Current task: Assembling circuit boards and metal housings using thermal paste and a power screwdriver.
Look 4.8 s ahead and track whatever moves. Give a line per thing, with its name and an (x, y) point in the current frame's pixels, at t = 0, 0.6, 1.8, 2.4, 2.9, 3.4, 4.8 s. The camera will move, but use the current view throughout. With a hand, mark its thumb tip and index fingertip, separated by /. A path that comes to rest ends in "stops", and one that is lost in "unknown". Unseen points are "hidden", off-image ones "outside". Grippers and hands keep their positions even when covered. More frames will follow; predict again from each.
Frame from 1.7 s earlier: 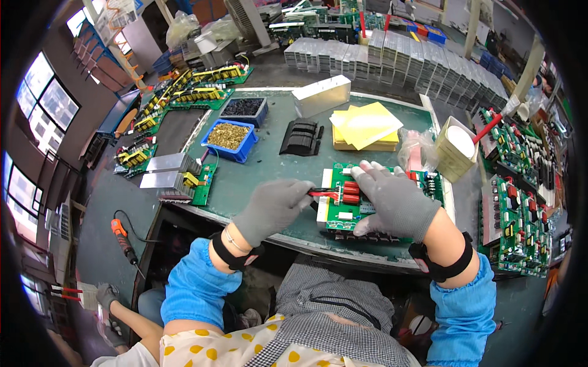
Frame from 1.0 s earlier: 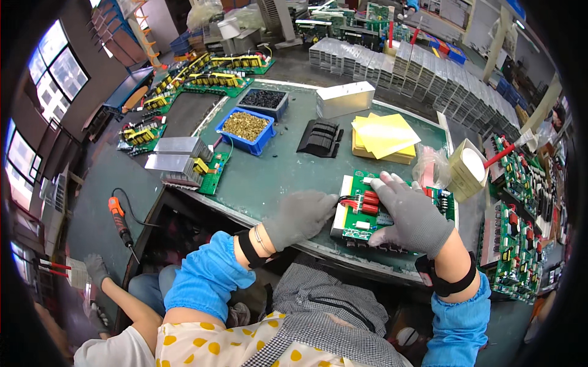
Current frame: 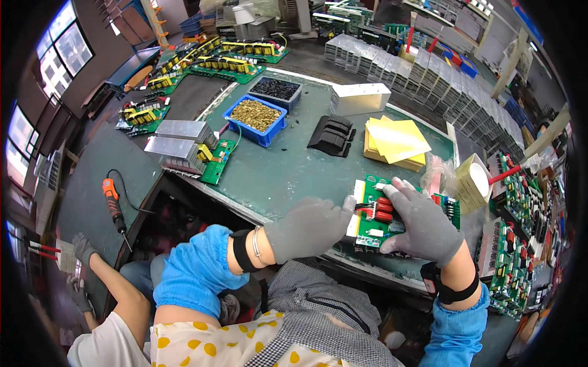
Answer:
left hand: (335, 222)/(349, 197) (336, 215)/(341, 202) (274, 130)/(271, 116) (253, 112)/(250, 113) (252, 103)/(259, 98) (261, 117)/(273, 110) (319, 186)/(328, 194)

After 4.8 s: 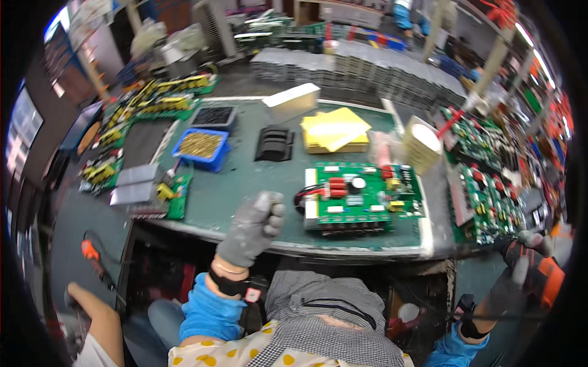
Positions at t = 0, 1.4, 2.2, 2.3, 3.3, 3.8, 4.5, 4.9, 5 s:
orange and black power screwdriver: (537, 273) (415, 168) (470, 185) (470, 185) (475, 202) (472, 201) (440, 146) (406, 112) (403, 110)
black end plate: hidden hidden (267, 146) (267, 146) (239, 199) (283, 193) (290, 191) stops
left hand: (267, 194)/(278, 198) (287, 210)/(292, 214) (258, 167)/(252, 147) (257, 168)/(251, 148) (247, 194)/(236, 200) (291, 179)/(284, 191) (295, 175)/(292, 193) stops
right hand: (521, 258)/(535, 236) (411, 162)/(405, 135) (480, 185)/(473, 143) (479, 185)/(472, 143) (484, 204)/(478, 151) (480, 206)/(477, 147) (438, 139)/(445, 97) (368, 114)/(391, 85) (363, 114)/(387, 84)

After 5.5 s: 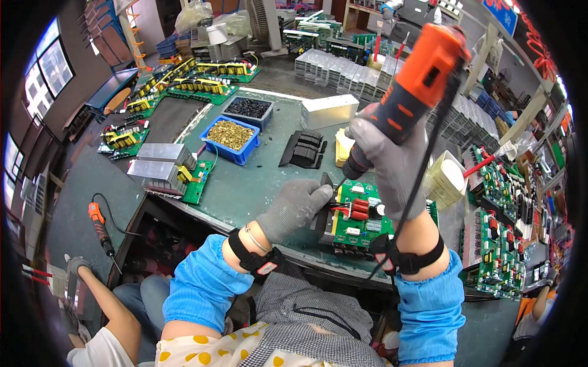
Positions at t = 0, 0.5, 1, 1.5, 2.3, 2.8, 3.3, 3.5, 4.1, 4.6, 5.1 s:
orange and black power screwdriver: (404, 103) (392, 99) (435, 130) (452, 155) (473, 179) (483, 209) (486, 214) (488, 214) (474, 196) (466, 195) (440, 170)
left hand: (329, 188)/(319, 199) (330, 188)/(324, 202) (284, 149)/(316, 170) (318, 201)/(320, 184) (320, 202)/(319, 193) (323, 202)/(320, 193) (323, 203)/(320, 194) (323, 205)/(320, 196) (326, 219)/(314, 179) (328, 244)/(327, 165) (328, 239)/(332, 175)
right hand: (359, 126)/(375, 104) (347, 118)/(369, 93) (418, 116)/(423, 79) (447, 133)/(448, 94) (449, 164)/(461, 115) (462, 186)/(467, 130) (473, 191)/(474, 136) (468, 191)/(481, 138) (473, 169)/(472, 140) (434, 179)/(456, 140) (386, 172)/(411, 125)

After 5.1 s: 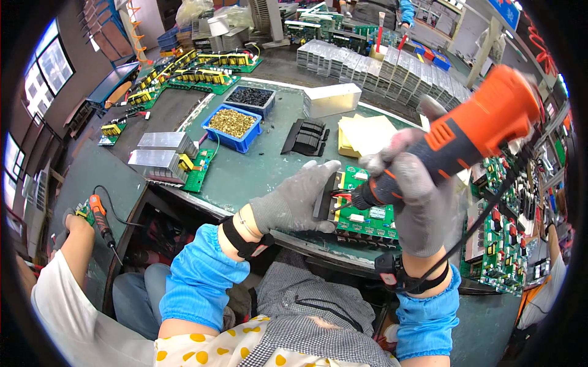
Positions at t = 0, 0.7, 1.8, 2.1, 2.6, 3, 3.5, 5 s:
orange and black power screwdriver: (446, 147) (389, 109) (466, 341) (461, 344) stops
left hand: (331, 227)/(336, 162) (329, 231)/(342, 179) (312, 233)/(311, 185) (313, 231)/(312, 190) (305, 226)/(302, 181) (337, 226)/(365, 163) (330, 233)/(360, 177) (262, 177)/(257, 168)
right hand: (390, 154)/(415, 109) (341, 147)/(345, 130) (462, 347)/(471, 335) (475, 327)/(488, 307) (367, 224)/(376, 167) (361, 235)/(374, 176) (349, 237)/(360, 185) (512, 284)/(518, 271)

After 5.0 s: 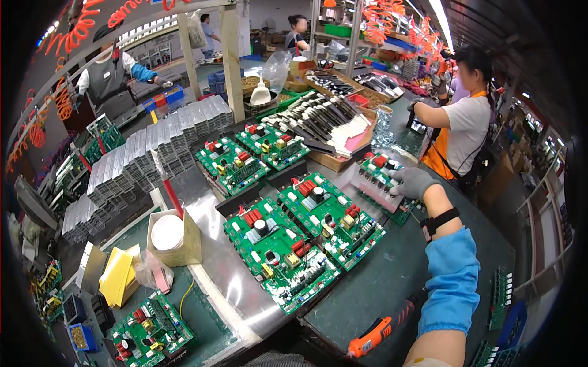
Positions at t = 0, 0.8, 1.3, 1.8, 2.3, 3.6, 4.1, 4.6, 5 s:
green circuit board with red capacitors and heat sink: (386, 186) (399, 160) (406, 168) stops
green circuit board with red capacitors and heat sink: (331, 218) (331, 218) (315, 216) (356, 205) (389, 178) (381, 203) stops
green circuit board with red capacitors and heat sink: (278, 252) (278, 252) (278, 252) (278, 252) (278, 252) (310, 232) (366, 200) (368, 192) (362, 207)
left hand: (120, 355)/(115, 350) (117, 358)/(115, 352) (130, 365)/(115, 357) (127, 363)/(122, 361) (125, 364)/(117, 357) (135, 365)/(122, 358) (134, 365)/(121, 358) (136, 365)/(123, 360) (127, 366)/(121, 359)
right hand: (393, 193)/(387, 173) (386, 162)/(388, 144) (315, 228)/(310, 207) (366, 208)/(358, 193) (399, 183)/(388, 172) (316, 244)/(309, 217) (377, 208)/(368, 187) (373, 200)/(369, 168) (145, 246)/(135, 195)

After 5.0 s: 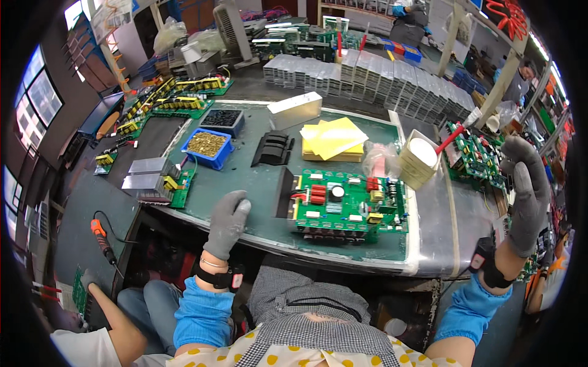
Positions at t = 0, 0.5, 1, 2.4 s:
green circuit board with red capacitors and heat sink: (347, 203) (347, 203) (348, 206) (478, 246)
black end plate: (285, 193) (285, 193) (283, 195) (483, 201)
left hand: (246, 206)/(243, 196) (286, 233)/(290, 214) (284, 234)/(284, 219) (314, 243)/(324, 231)
right hand: (518, 166)/(514, 141) (395, 256)/(392, 255) (366, 235)/(368, 231) (461, 257)/(469, 257)

